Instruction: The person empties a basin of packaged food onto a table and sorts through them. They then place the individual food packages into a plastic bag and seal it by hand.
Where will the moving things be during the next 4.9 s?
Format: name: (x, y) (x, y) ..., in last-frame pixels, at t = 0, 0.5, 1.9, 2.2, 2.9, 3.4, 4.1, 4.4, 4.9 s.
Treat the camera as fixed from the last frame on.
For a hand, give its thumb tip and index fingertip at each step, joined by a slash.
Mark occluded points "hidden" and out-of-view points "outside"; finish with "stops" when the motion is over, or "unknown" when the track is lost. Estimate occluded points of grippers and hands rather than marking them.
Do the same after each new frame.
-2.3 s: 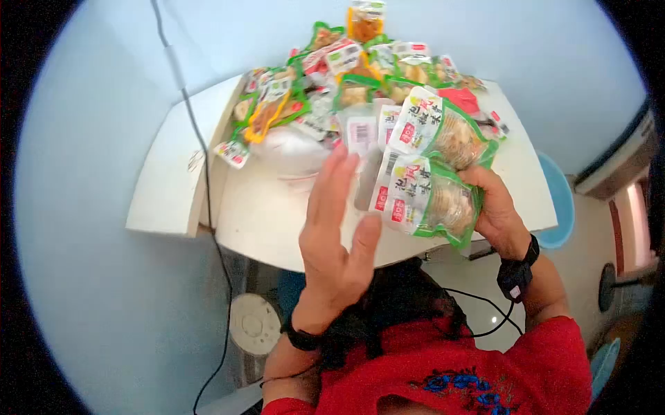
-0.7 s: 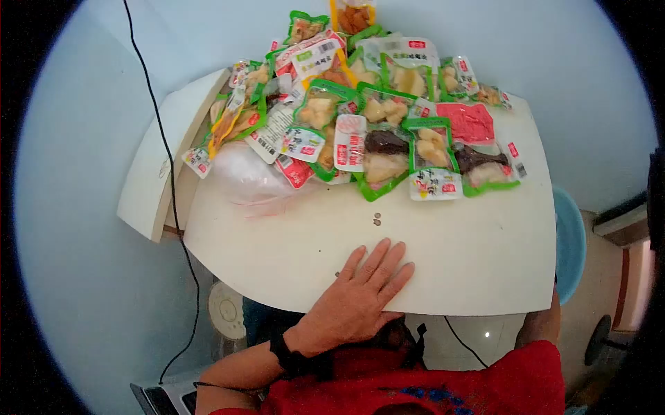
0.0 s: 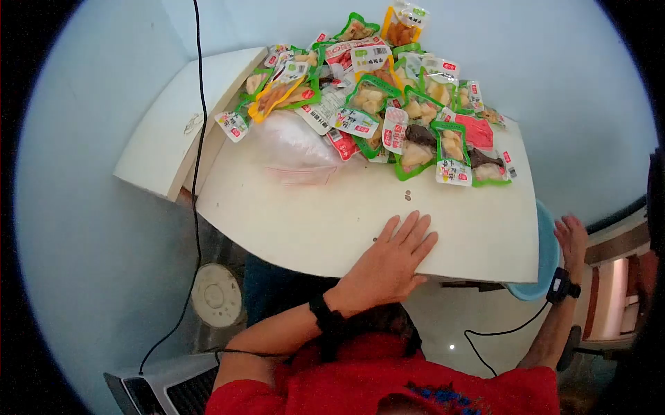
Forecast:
clear zip bag with red seal line: (294, 147) (291, 140) (305, 113) (326, 108) (411, 45) (372, 47) (299, 129) (281, 156) (252, 156)
stack of clear plastic bags: (289, 141) (289, 141) (289, 141) (289, 141) (302, 150) (289, 141) (278, 142) stops
left hand: (425, 279)/(435, 237) (302, 220)/(300, 206) (302, 165)/(244, 101) (323, 157)/(303, 90) (300, 179)/(301, 151) (267, 152)/(276, 130) (214, 168)/(223, 165) (189, 181)/(201, 178) (221, 213)/(222, 205)
right hand: (569, 221)/(567, 215) (299, 189)/(302, 177) (333, 84)/(337, 89) (348, 70)/(350, 72) (517, 31)/(501, 31) (474, 19)/(461, 25) (348, 70)/(351, 81) (329, 107)/(335, 113) (326, 119)/(326, 132)

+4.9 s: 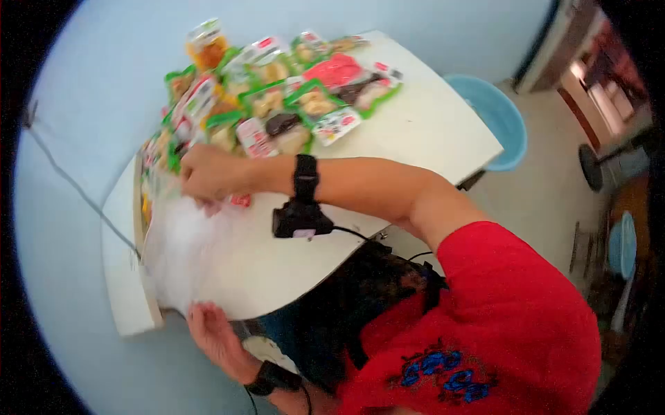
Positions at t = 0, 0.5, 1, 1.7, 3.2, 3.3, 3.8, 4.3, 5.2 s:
clear zip bag with red seal line: (187, 249) (199, 245) (205, 252) (198, 262) (194, 276) (194, 276) (195, 281) (195, 281) (201, 287)
left hand: (192, 309)/(191, 302) (191, 320)/(193, 310) (191, 301)/(186, 303) (248, 234)/(234, 242) (234, 256)/(229, 259) (231, 255)/(227, 259) (222, 261)/(220, 260) (238, 251)/(215, 256) (228, 257)/(229, 265)
right hand: (193, 192)/(201, 201) (209, 196)/(212, 204) (208, 218)/(214, 209) (214, 235)/(223, 234) (219, 247)/(220, 252) (219, 246)/(220, 252) (213, 252)/(222, 258) (223, 249)/(227, 254) (215, 257)/(227, 259)

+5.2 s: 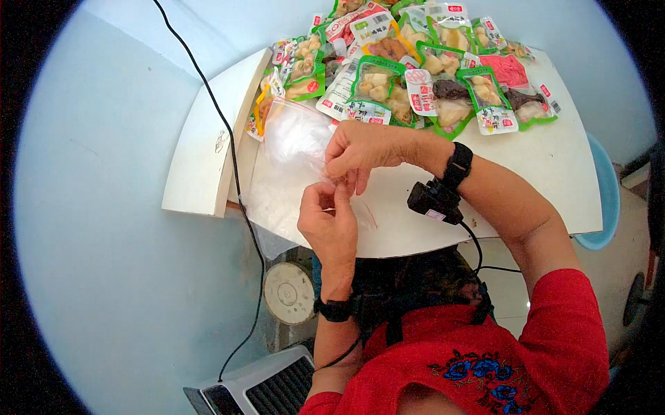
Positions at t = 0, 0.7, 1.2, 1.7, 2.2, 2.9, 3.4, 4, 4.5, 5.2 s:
clear zip bag with red seal line: (293, 199) (284, 220) (295, 225) (309, 220) (313, 218) (322, 212) (312, 216) (310, 214) (323, 222) (331, 224)
green-edged snack packet: (373, 89) (373, 89) (373, 89) (373, 89) (373, 89) (373, 89) (373, 89) (379, 91) (462, 150) (435, 216)
left hand: (340, 183)/(336, 191) (301, 212)/(296, 205) (351, 237)/(340, 224) (368, 255)/(363, 247) (383, 254)/(375, 242) (360, 250)/(363, 228) (358, 241)/(359, 224) (361, 243)/(359, 222) (378, 245)/(374, 210) (398, 243)/(392, 203)
right hand: (329, 177)/(339, 185) (349, 183)/(360, 170) (376, 240)/(332, 206) (370, 236)/(344, 201) (358, 226)/(363, 215) (369, 232)/(372, 227) (384, 211)/(389, 213) (381, 122)/(401, 132) (491, 141)/(486, 136) (460, 198)/(453, 191)

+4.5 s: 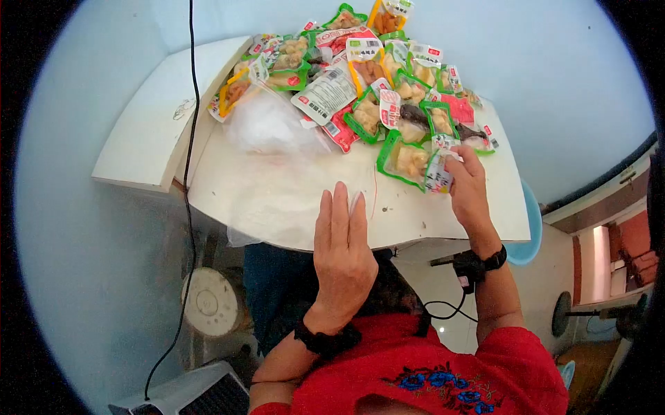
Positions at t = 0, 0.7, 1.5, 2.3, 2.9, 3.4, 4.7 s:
clear zip bag with red seal line: (296, 205) (305, 208) (329, 204) (326, 201) (326, 200) (338, 203) (339, 209)
green-edged snack packet: (418, 164) (396, 214) (309, 206) (308, 207) (307, 208) (314, 205) (316, 207)
green-edged snack packet: (368, 112) (368, 112) (368, 112) (368, 112) (368, 130) (455, 174) (451, 232)
left hand: (349, 233)/(355, 195) (368, 233)/(374, 190) (380, 248)/(393, 204) (373, 245)/(387, 207) (371, 245)/(384, 208) (372, 241)/(387, 205) (383, 240)/(403, 205)
right hand: (449, 156)/(445, 152) (428, 194)/(421, 189) (351, 225)/(347, 209) (383, 151)/(381, 159) (391, 138)/(388, 146) (471, 198)/(465, 203) (474, 222)/(473, 216)

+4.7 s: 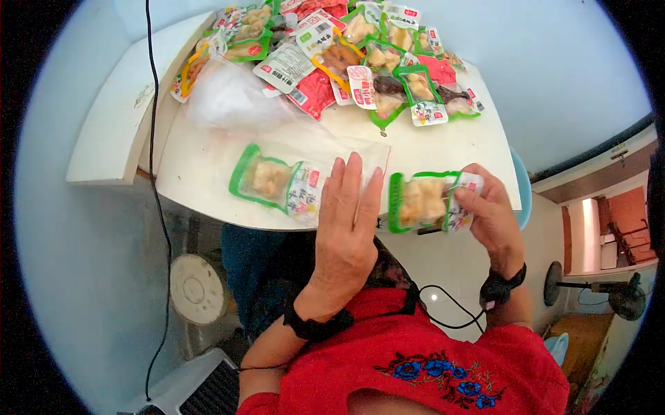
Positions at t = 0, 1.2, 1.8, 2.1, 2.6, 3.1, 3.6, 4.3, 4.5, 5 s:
clear zip bag with red seal line: (303, 182) (307, 174) (319, 176) (319, 175) (318, 179) (321, 178) (328, 179) (324, 175) (326, 177) (316, 176)
green-edged snack packet: (276, 182) (278, 185) (285, 184) (285, 183) (285, 186) (288, 186) (294, 186) (291, 185) (293, 185) (281, 184)
green-edged snack packet: (433, 201) (303, 151) (322, 152) (317, 150) (323, 154) (331, 153) (339, 154) (334, 153) (336, 153) (314, 155)
dark duck leg packet: (455, 94) (455, 94) (455, 94) (455, 94) (455, 94) (457, 97) (467, 116) (470, 107) (471, 106) (493, 144)
green-edged snack packet: (461, 107) (461, 107) (461, 107) (461, 107) (461, 107) (464, 112) (474, 132) stops
left hand: (356, 213)/(375, 173) (378, 228)/(397, 185) (373, 222)/(397, 178) (371, 222)/(393, 177) (370, 228)/(394, 203) (364, 226)/(380, 191) (363, 225)/(383, 187) (367, 218)/(382, 184) (368, 220)/(385, 184) (369, 218)/(389, 177)
right hand: (459, 190)/(458, 184) (325, 178)/(321, 175) (368, 181)/(350, 168) (363, 183)/(346, 169) (476, 105)/(480, 103) (482, 112)/(482, 112) (490, 128)/(502, 119) (478, 114)/(494, 100) (491, 95)/(491, 94) (535, 154)/(525, 145)

